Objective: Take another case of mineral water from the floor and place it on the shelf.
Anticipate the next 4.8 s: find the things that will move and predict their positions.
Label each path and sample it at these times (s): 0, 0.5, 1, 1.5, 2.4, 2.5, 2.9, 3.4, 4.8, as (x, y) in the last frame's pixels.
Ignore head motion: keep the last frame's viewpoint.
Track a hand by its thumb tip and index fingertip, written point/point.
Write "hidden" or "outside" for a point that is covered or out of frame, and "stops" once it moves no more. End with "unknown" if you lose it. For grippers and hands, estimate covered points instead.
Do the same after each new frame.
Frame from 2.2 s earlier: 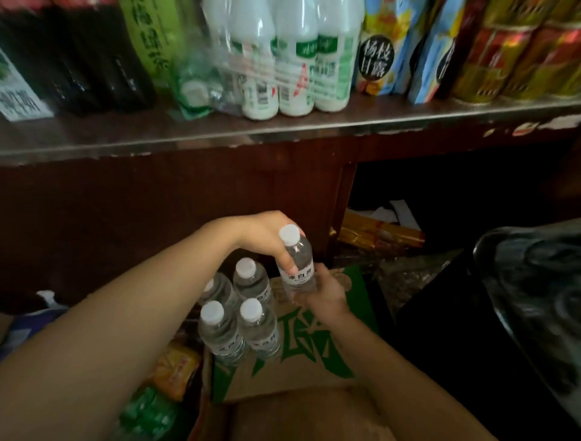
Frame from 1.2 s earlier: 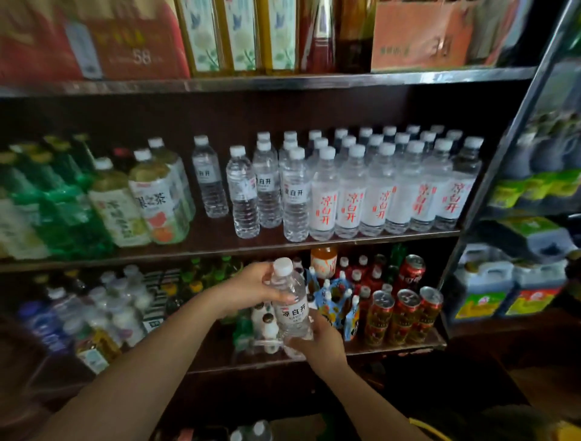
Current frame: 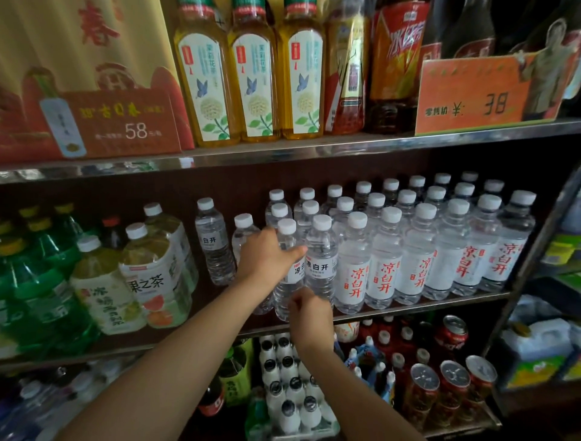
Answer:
small clear water bottle with white cap: outside outside outside outside outside outside outside outside (258, 304)
left hand: (306, 242)/(284, 237) (286, 239)/(272, 200) (288, 322)/(272, 285) outside outside outside outside outside (260, 307)/(253, 261)
right hand: (298, 299)/(291, 300) (295, 302)/(293, 303) (297, 350)/(304, 325) outside outside outside outside outside (246, 341)/(262, 325)

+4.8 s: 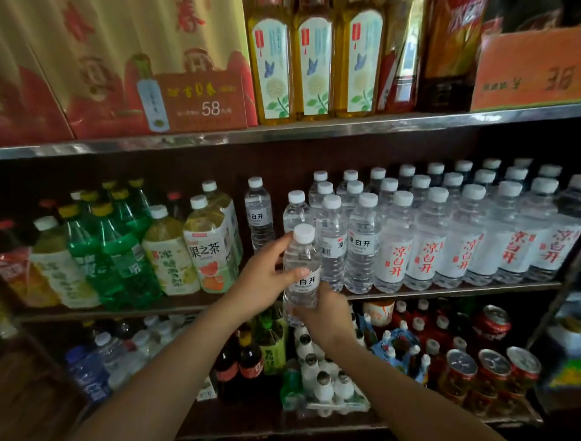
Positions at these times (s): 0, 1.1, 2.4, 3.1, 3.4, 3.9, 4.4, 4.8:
small clear water bottle with white cap: (301, 275) (302, 239) (291, 214) stops
left hand: (311, 269)/(305, 229) (298, 225)/(295, 198) (288, 251)/(266, 229) outside/(294, 421) outside outside outside outside
right hand: (293, 304)/(307, 291) (298, 265)/(305, 250) (298, 292)/(312, 276) outside/(351, 436) outside outside outside outside

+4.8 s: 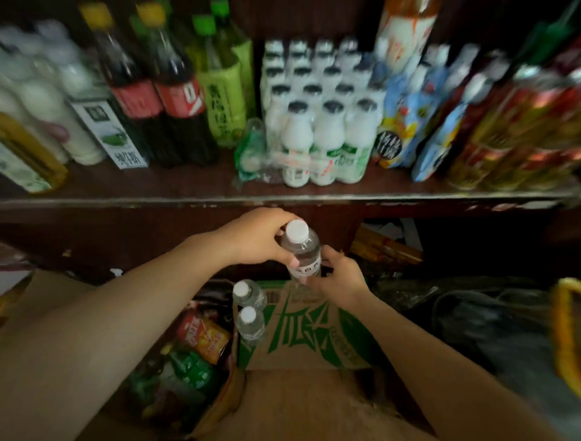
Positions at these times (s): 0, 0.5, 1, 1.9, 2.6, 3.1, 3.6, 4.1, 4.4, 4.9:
small clear water bottle with white cap: (301, 253) outside hidden outside outside outside stops
left hand: (301, 265)/(309, 226) outside unknown
right hand: (299, 277)/(305, 253) (355, 47)/(371, 11) outside outside outside outside outside (265, 306)/(275, 282) (258, 329)/(266, 305) (261, 354)/(268, 323)

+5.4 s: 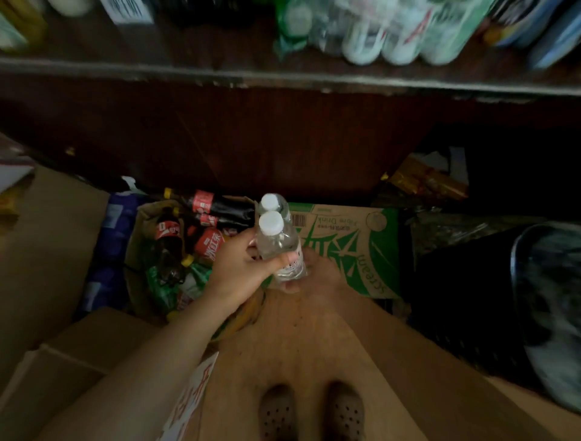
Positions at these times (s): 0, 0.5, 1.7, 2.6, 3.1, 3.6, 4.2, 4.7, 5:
small clear water bottle with white cap: (280, 247) outside hidden outside hidden hidden hidden hidden hidden
right hand: (276, 289)/(288, 255) (320, 54)/(335, 25) unknown

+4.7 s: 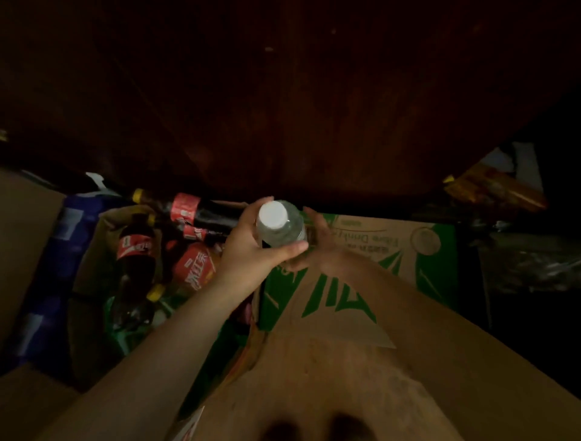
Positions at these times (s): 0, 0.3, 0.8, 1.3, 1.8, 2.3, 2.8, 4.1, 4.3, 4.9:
small clear water bottle with white cap: (281, 226) (273, 218) hidden hidden hidden hidden hidden hidden hidden hidden
right hand: (285, 271)/(303, 209) (276, 265)/(281, 228) (309, 235)/(317, 147) unknown

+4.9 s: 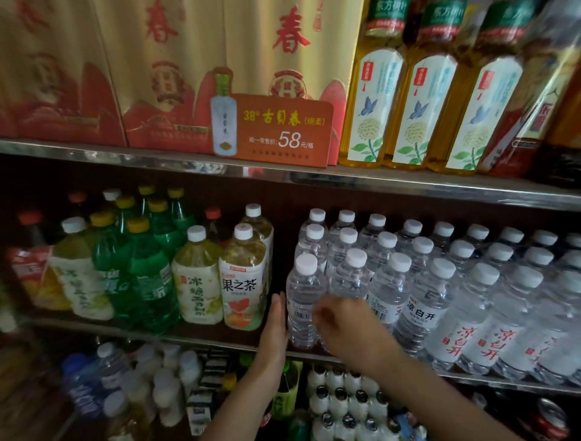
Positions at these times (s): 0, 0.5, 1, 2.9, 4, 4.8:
small clear water bottle with white cap: (388, 300) (388, 300) (388, 300) (384, 307) (379, 306) (378, 307)
left hand: (276, 293)/(291, 287) (302, 318)/(288, 297) (322, 338)/(296, 296) unknown
right hand: (319, 314)/(311, 317) (312, 270)/(302, 254) (298, 262)/(312, 243) (390, 276)/(378, 268) (399, 249)/(417, 259) (426, 229)/(436, 252)

